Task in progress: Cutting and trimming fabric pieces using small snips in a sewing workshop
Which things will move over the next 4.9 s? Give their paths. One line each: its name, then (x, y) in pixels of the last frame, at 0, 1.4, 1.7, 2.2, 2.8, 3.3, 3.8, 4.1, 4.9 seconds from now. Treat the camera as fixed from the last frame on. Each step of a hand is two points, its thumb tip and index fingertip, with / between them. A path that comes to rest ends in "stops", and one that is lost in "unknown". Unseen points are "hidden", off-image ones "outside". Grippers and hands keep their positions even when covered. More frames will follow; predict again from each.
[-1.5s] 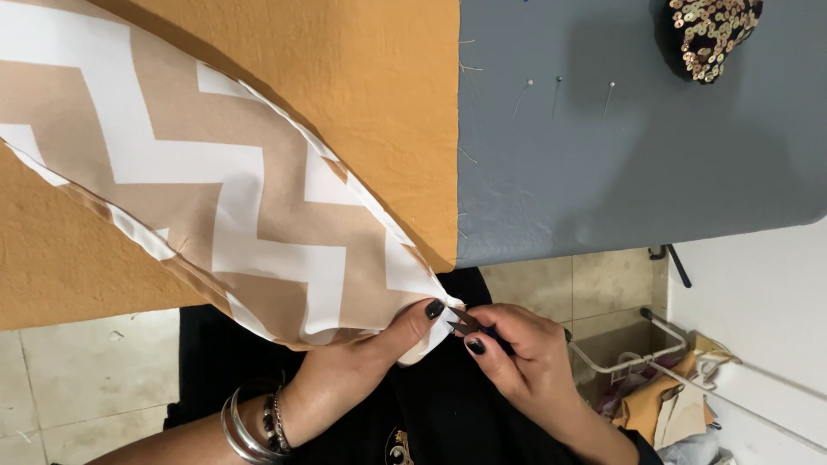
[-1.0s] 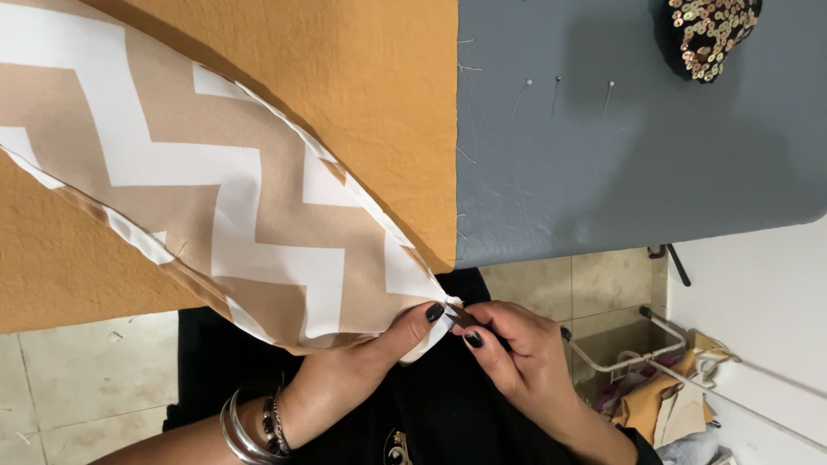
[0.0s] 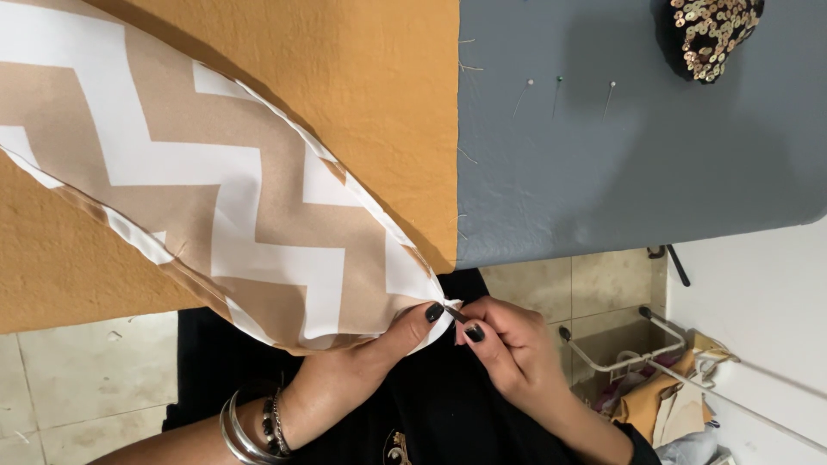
beige and white chevron fabric piece: (233, 196) (176, 146) (137, 36) (151, 11) (145, 27) (153, 25) (138, 23) (130, 16) (131, 16)
small thread snips with dark blue handle: (468, 322) (525, 278) outside outside outside outside (445, 25) (433, 4) (432, 2)
left hand: (426, 318)/(412, 278) (408, 264)/(432, 225) outside/(400, 14) outside outside outside outside outside outside
right hand: (469, 322)/(461, 342) (490, 277)/(503, 244) outside outside (441, 16)/(438, 3) (449, 12)/outside (435, 18)/outside (422, 11)/outside outside/(417, 5)

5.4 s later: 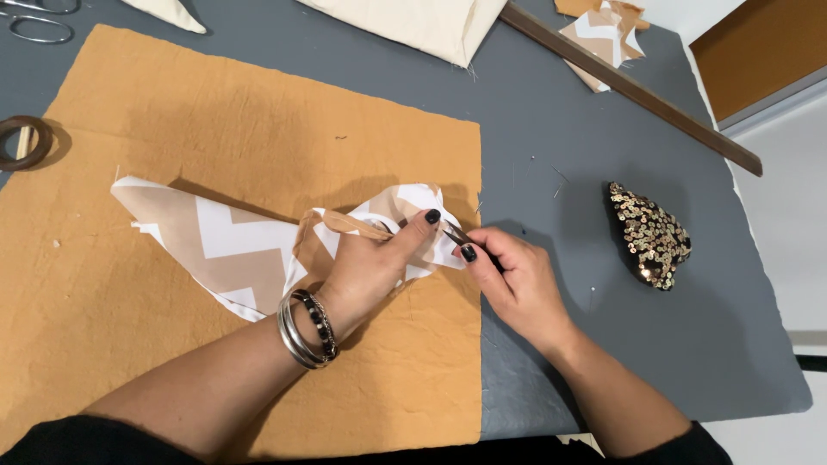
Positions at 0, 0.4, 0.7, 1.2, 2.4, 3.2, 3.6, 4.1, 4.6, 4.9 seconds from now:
small thread snips with dark blue handle: (472, 247) (472, 246) (471, 246) (473, 245) (469, 241) (494, 235) (498, 236) (498, 236) (476, 249) (473, 248)
left hand: (430, 216)/(428, 211) (432, 215)/(429, 212) (433, 219)/(431, 217) (432, 220)/(430, 214) (436, 218)/(434, 217) (468, 238)/(456, 226) (466, 245)/(454, 232) (467, 236)/(456, 222) (444, 231)/(435, 215) (440, 229)/(431, 212)
right hand: (467, 245)/(460, 247) (469, 244)/(460, 249) (469, 240)/(459, 243) (469, 242)/(458, 248) (469, 235)/(460, 258) (474, 236)/(477, 228) (479, 236)/(480, 228) (482, 237)/(481, 227) (476, 250)/(465, 250) (475, 246)/(466, 248)

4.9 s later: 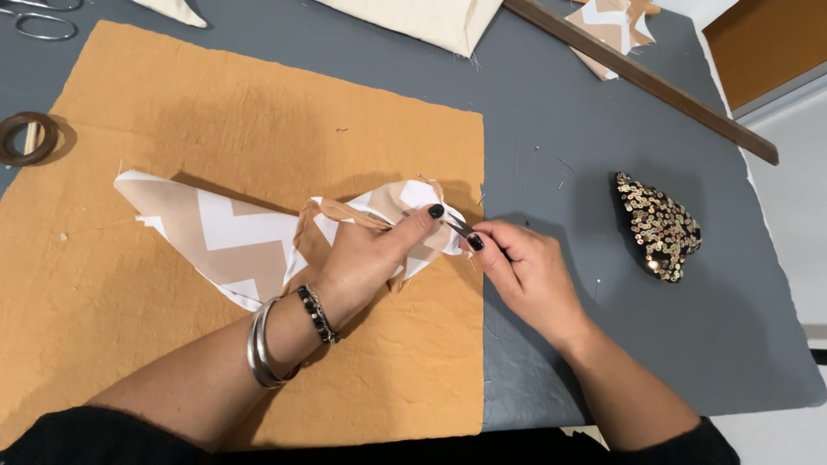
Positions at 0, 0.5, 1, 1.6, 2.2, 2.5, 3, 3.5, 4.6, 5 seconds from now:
small thread snips with dark blue handle: (474, 238) (473, 236) (474, 235) (471, 236) (469, 238) (504, 231) (502, 224) (501, 233) (480, 240) (480, 239)
left hand: (439, 219)/(431, 203) (438, 222)/(431, 203) (438, 220)/(431, 202) (438, 224)/(433, 206) (444, 227)/(438, 209) (453, 231)/(447, 213) (473, 236)/(460, 221) (465, 237)/(455, 222) (442, 217)/(436, 201) (445, 214)/(439, 198)
right hand: (475, 236)/(467, 238) (476, 231)/(465, 238) (475, 228)/(463, 238) (474, 231)/(467, 250) (471, 233)/(464, 249) (480, 232)/(479, 229) (481, 227)/(480, 223) (477, 235)/(480, 225) (477, 236)/(466, 242) (476, 234)/(466, 242)

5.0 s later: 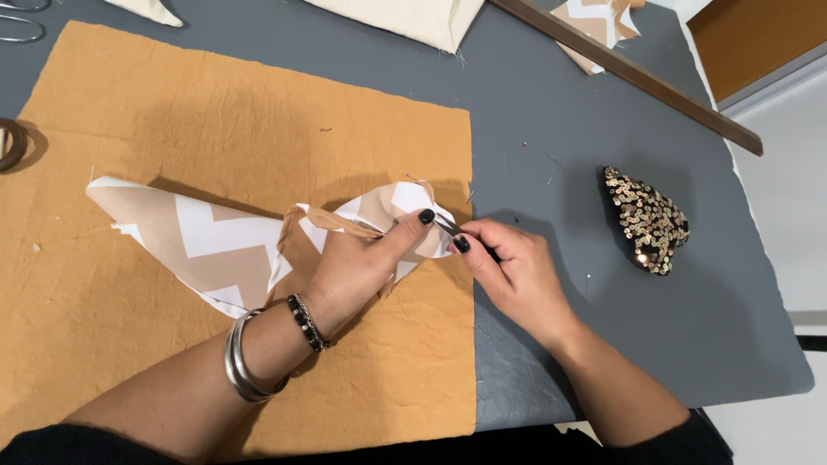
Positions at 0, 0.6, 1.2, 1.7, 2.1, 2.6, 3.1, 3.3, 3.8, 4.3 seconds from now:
small thread snips with dark blue handle: (467, 238) (466, 238) (463, 239) (486, 226) (494, 224) (483, 220) (467, 241) stops
left hand: (430, 213)/(425, 197) (431, 215)/(425, 199) (436, 226)/(429, 207) (457, 230)/(442, 213) (454, 234)/(444, 214) (438, 230)/(433, 212) (427, 216)/(422, 200) stops
right hand: (463, 232)/(453, 241) (463, 234)/(453, 242) (461, 236)/(454, 249) (467, 224)/(467, 218) (471, 223)/(472, 217) (466, 223)/(468, 214) (466, 242)/(456, 240) (464, 237)/(456, 238) (464, 230)/(452, 239) (463, 228)/(450, 245)

